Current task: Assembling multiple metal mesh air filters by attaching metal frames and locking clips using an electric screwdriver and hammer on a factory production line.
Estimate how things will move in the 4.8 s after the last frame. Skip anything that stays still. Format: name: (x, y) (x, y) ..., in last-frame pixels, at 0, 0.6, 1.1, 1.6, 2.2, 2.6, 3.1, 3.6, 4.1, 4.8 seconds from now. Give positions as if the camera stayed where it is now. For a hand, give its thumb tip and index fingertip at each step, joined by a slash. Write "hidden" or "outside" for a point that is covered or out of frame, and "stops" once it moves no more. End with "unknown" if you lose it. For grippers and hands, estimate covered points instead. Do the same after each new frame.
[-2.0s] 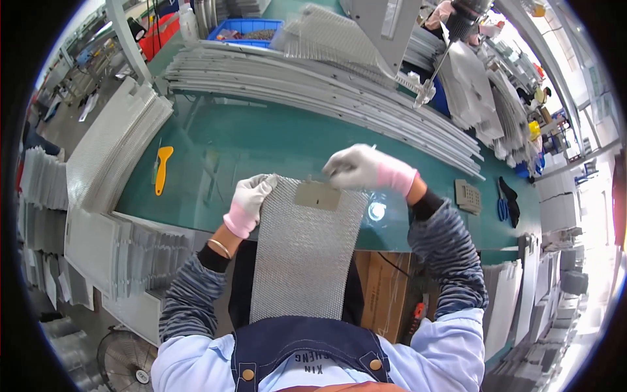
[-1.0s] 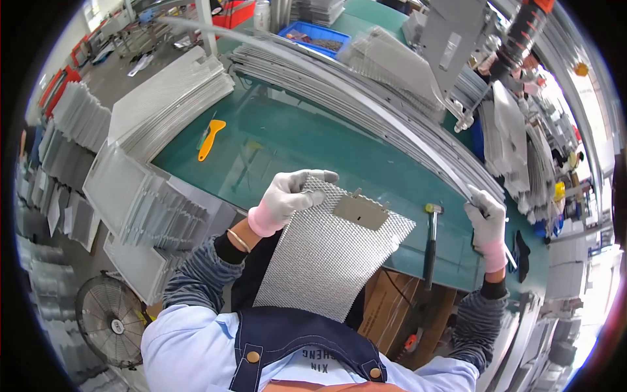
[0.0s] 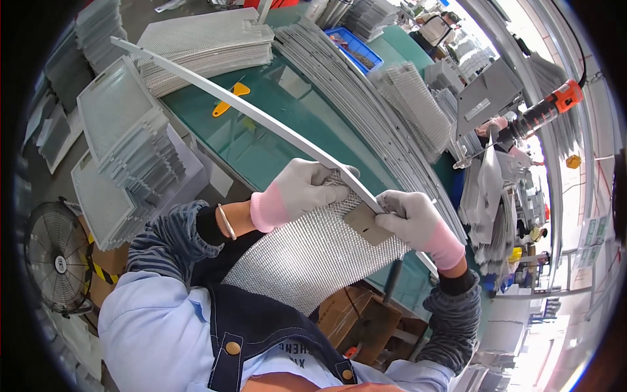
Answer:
metal mesh filter panel with clip: (309, 250) (323, 252) (329, 262) (339, 265) (310, 241) (309, 245) (293, 231) (315, 177) (280, 266) (281, 270)
aluminum frame strip: (294, 139) (323, 173) (328, 145) (393, 182) (339, 170) (356, 192) (332, 171) (273, 94) (319, 236) (331, 258)
left hand: (343, 195)/(349, 178) (328, 183)/(339, 171) (351, 199)/(352, 183) (379, 215)/(362, 208) (272, 234)/(277, 223) (279, 214)/(278, 219) (229, 255)/(234, 242) (292, 274)/(293, 269) (283, 234)/(282, 214) (310, 280)/(299, 245)
right hand: (381, 222)/(376, 210) (399, 258)/(393, 243) (387, 233)/(385, 209) (408, 236)/(408, 214) (360, 197)/(357, 195) (353, 255)/(348, 249) (303, 291)/(299, 284) (390, 241)/(383, 238) (345, 269)/(333, 257) (347, 279)/(339, 259)

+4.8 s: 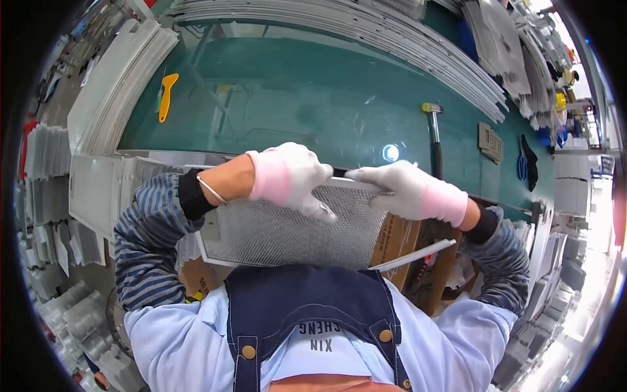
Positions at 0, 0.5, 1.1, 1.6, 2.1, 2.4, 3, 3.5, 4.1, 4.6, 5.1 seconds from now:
metal mesh filter panel with clip: (294, 223) (308, 139) (347, 97) (292, 178) (295, 195) (288, 194) (292, 183) (316, 189) (308, 180) (345, 136) (306, 47)
aluminum frame strip: (343, 182) (344, 90) outside (272, 10) (353, 97) (352, 92) (350, 97) (404, 119) (364, 103) (355, 197) (291, 23)
left hand: (329, 220)/(304, 184) (319, 199)/(339, 189) (272, 81)/(256, 82) (253, 99)/(242, 46) (257, 124)/(324, 79) (267, 121)/(309, 50) (328, 121)/(321, 108) (385, 133)/(362, 124) (361, 74)/(370, 24) (243, 129)/(258, 134) (392, 107)/(393, 74)
right hand: (371, 199)/(353, 179) (397, 152)/(392, 132) (419, 91)/(415, 79) (374, 117)/(368, 113) (380, 133)/(380, 131) (363, 130)/(362, 129) (358, 142)/(399, 91) (397, 146)/(427, 116) (407, 113)/(401, 109) (463, 81)/(454, 75) (401, 109)/(406, 116)

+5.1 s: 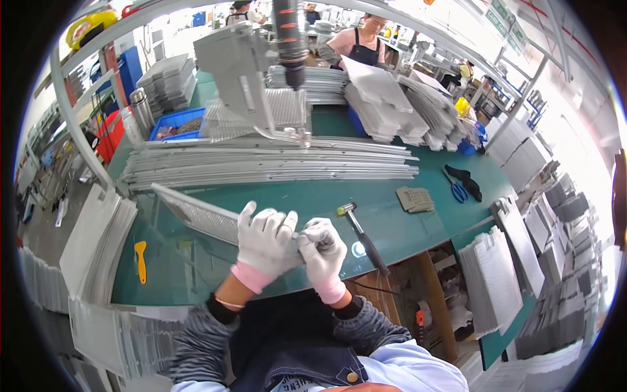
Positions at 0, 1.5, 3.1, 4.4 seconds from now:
metal mesh filter panel with clip: (220, 220) (216, 209) (206, 208) (217, 209)
aluminum frame strip: (206, 206) (210, 190) (199, 186) (210, 179)
hammer with black handle: (364, 238) (337, 204) (357, 229) (357, 229)
orange and black electric screwdriver with screw feeder: (289, 39) (289, 39) (296, 23) (332, 114)
left hand: (292, 238)/(282, 215) (293, 219)/(279, 210) (299, 226)/(284, 218) (298, 237)/(286, 221)
right hand: (301, 235)/(305, 239) (338, 205)/(327, 198) outside (242, 215)/(252, 214)

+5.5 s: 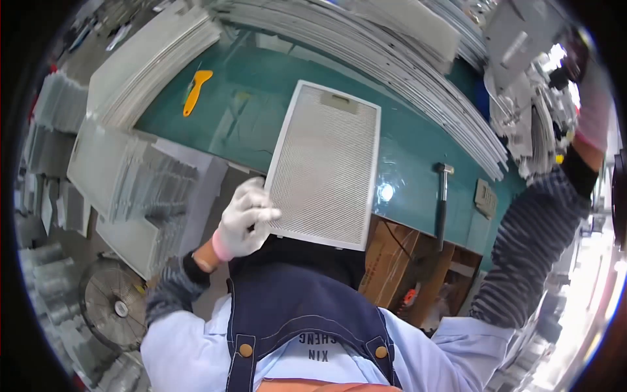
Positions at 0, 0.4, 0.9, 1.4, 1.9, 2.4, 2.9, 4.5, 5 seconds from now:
metal mesh filter panel with clip: (323, 167) (327, 162) (337, 156) (367, 187) (356, 196) (364, 195) (364, 197) (304, 179) (294, 131)
aluminum frame strip: (338, 93) (355, 95) (374, 99) (404, 159) (385, 173) (395, 176) (398, 184) (320, 152) (356, 145)
orange and black electric screwdriver with screw feeder: (556, 64) (570, 59) hidden hidden (547, 25) (514, 101) (488, 88) hidden hidden
left hand: (272, 221)/(276, 217) (325, 99)/(327, 80) (351, 96)/(344, 84) (363, 155)/(372, 140) (360, 170)/(360, 141) (363, 173)/(377, 144) (368, 180)/(367, 168) (317, 141)/(321, 117) (258, 141)/(261, 128)

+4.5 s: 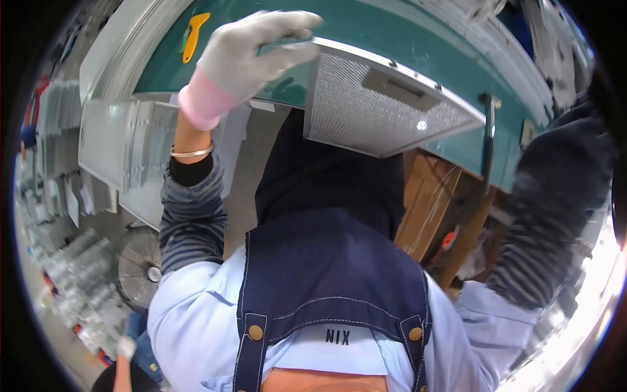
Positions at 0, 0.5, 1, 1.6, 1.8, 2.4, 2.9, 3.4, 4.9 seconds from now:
metal mesh filter panel with clip: (377, 103) (363, 47) (386, 56) (415, 96) (415, 96) (409, 101) (419, 100) (456, 53) (532, 10)
aluminum frame strip: (402, 71) (437, 76) (366, 87) (445, 58) (445, 58) (386, 138) (450, 66) (452, 51) hidden
hammer with black handle: (488, 139) (488, 139) (488, 139) (520, 157) (525, 158) (441, 48) (535, 196) hidden (533, 193)
left hand: (401, 54)/(408, 26) (316, 51)/(320, 36) (300, 29)/(296, 9) (313, 12)/(314, 2) (343, 20)/(349, 6) (365, 28)/(377, 11) (354, 25)/(366, 11) (332, 2)/outside (293, 14)/outside

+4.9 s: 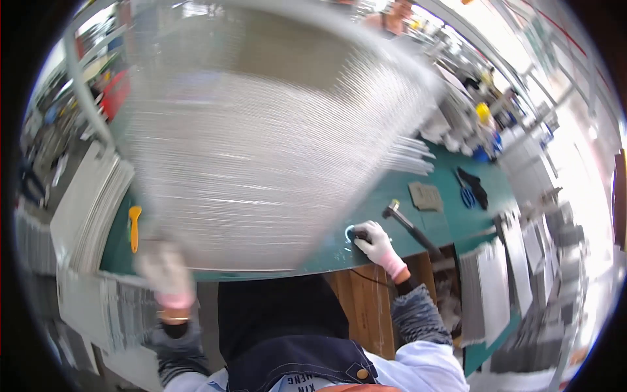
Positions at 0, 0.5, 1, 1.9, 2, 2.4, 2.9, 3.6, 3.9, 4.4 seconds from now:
metal mesh filter panel with clip: (269, 137) hidden (141, 379) hidden hidden hidden hidden hidden hidden hidden
aluminum frame strip: (343, 24) (91, 377) hidden hidden hidden hidden hidden hidden hidden hidden
notched fine mesh sheet: hidden (72, 210) (72, 210) (74, 217) (75, 214) (80, 199) hidden (260, 245) (259, 243) (266, 250)
notched coarse mesh sheet: hidden hidden hidden hidden hidden (362, 64) (544, 183) (295, 228) (260, 241) (266, 248)
right hand: (355, 241)/(352, 230) (361, 225)/(359, 222) (349, 216)/(348, 210) (323, 58)/(320, 47) (325, 55)/(322, 43) (384, 86)/(377, 70) (572, 200)/(577, 193) (338, 228)/(335, 207) (288, 237)/(287, 221) (289, 235)/(287, 222)

